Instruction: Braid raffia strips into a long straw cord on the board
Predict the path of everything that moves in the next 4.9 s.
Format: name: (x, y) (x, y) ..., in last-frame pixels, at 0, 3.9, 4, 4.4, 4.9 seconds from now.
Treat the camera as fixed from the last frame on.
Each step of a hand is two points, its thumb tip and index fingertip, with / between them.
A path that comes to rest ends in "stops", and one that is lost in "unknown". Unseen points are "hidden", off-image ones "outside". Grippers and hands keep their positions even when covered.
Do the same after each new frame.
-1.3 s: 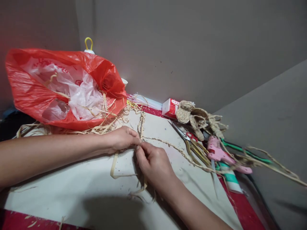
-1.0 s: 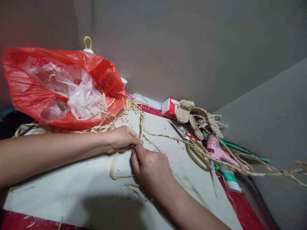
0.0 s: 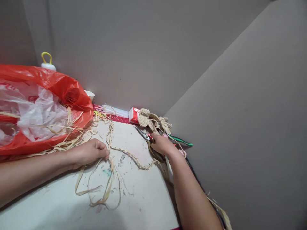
gold-handled scissors: (150, 142) (196, 201) (196, 201) hidden hidden
left hand: (115, 154)/(107, 160) (112, 155)/(106, 161) (112, 155)/(106, 161) (113, 150)/(106, 157) (111, 146)/(106, 153)

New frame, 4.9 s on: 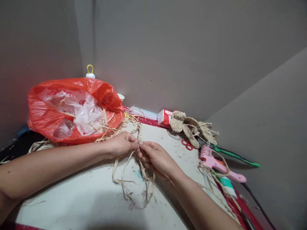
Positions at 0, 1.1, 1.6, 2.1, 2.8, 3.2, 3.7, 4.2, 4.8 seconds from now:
braided raffia cord: (139, 139) (140, 143) (139, 145) (139, 146) (138, 147) stops
left hand: (144, 148)/(139, 154) (138, 151)/(136, 157) (137, 159)/(139, 164) (134, 145)/(134, 147) (135, 153)/(134, 160) (138, 154)/(136, 160) (138, 156)/(134, 162) (141, 154)/(133, 161) (140, 155)/(138, 161)
right hand: (137, 142)/(140, 155) (137, 148)/(142, 159) (135, 150)/(141, 163) (136, 152)/(135, 157) (136, 154)/(139, 163) (135, 155)/(136, 164) (137, 160)/(146, 166) (134, 161)/(136, 173) (134, 199)/(144, 213)

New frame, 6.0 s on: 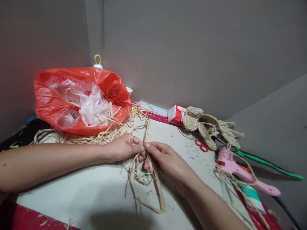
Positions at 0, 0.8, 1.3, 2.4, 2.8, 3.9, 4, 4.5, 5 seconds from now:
single raffia strip: hidden hidden hidden hidden hidden (109, 105) (109, 101) (108, 81) (111, 162)
left hand: (153, 148)/(144, 158) (152, 151)/(148, 159) (146, 143)/(138, 148) (118, 120)/(114, 121) (128, 117)/(123, 122) (98, 113)/(94, 119) (100, 105)/(97, 111) (100, 54)/(96, 62) (96, 170)/(92, 180)
right hand: (142, 143)/(140, 155) (142, 143)/(148, 158) (147, 143)/(157, 154) stops

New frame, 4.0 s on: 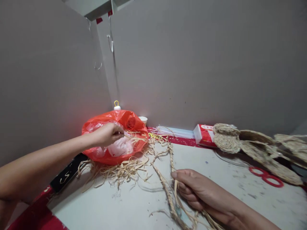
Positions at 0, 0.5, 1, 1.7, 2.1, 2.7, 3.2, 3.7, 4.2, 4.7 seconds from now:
single raffia strip: (129, 134) (125, 123) (134, 188) (130, 183) (135, 189) (144, 202) (137, 196) (146, 201) (148, 196) (148, 195)
left hand: (122, 138)/(121, 142) (118, 111)/(117, 115) (122, 194)/(120, 204) (155, 168)/(151, 170) (146, 150)/(147, 153) (171, 185)/(169, 184) (170, 181)/(167, 182) (170, 180)/(169, 180) (172, 178)/(166, 182) (168, 178)/(164, 182)
right hand: (169, 173)/(185, 186) (169, 173)/(185, 186) (170, 174)/(186, 187) (169, 174)/(186, 187) (171, 173)/(186, 187) (171, 173)/(185, 188) (170, 172)/(182, 187) (170, 171)/(184, 187) (170, 172)/(183, 186) (168, 178)/(178, 192)

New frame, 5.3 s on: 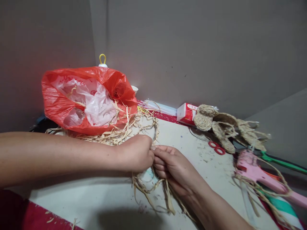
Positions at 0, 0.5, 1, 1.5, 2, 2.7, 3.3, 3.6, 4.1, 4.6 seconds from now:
braided raffia cord: (155, 141) (156, 140) (154, 140) (153, 143) (152, 144) (155, 143) (154, 136) (154, 132) (154, 138) (152, 146)
left hand: (151, 156)/(149, 159) (152, 143)/(151, 142) (155, 152)/(154, 158) (156, 153)/(150, 158) (152, 152)/(148, 158) (156, 150)/(147, 156) (157, 138)/(155, 144) (156, 134)/(154, 140) (158, 143)/(153, 149) (158, 154)/(151, 159)
right hand: (149, 146)/(160, 158) (151, 145)/(157, 155) (152, 150)/(156, 159) (150, 154)/(154, 164) (155, 154)/(162, 165) (152, 162)/(152, 167) (139, 213)/(146, 219) (172, 142)/(171, 144) (166, 149)/(171, 157) (192, 124)/(191, 126)

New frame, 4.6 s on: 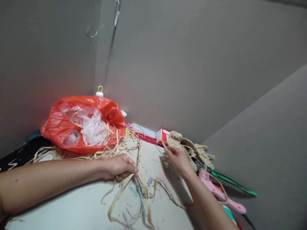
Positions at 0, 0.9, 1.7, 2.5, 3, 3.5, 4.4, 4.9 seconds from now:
braided raffia cord: (138, 165) (134, 167) (137, 162) (137, 163) (137, 157) (139, 160) (137, 162) (137, 162)
left hand: (142, 171)/(137, 176) (136, 172)/(132, 173) (138, 171)/(134, 174) (139, 171)/(137, 176) (141, 170)/(137, 177) (140, 170)/(136, 176) (136, 180)/(136, 182) (134, 164)/(135, 164)
right hand: (167, 147)/(167, 148) (138, 185)/(144, 200) (176, 143)/(174, 144) (149, 135)/(148, 139) (136, 160)/(137, 170) (136, 165)/(142, 180) (134, 167)/(139, 183) (134, 168)/(134, 176)

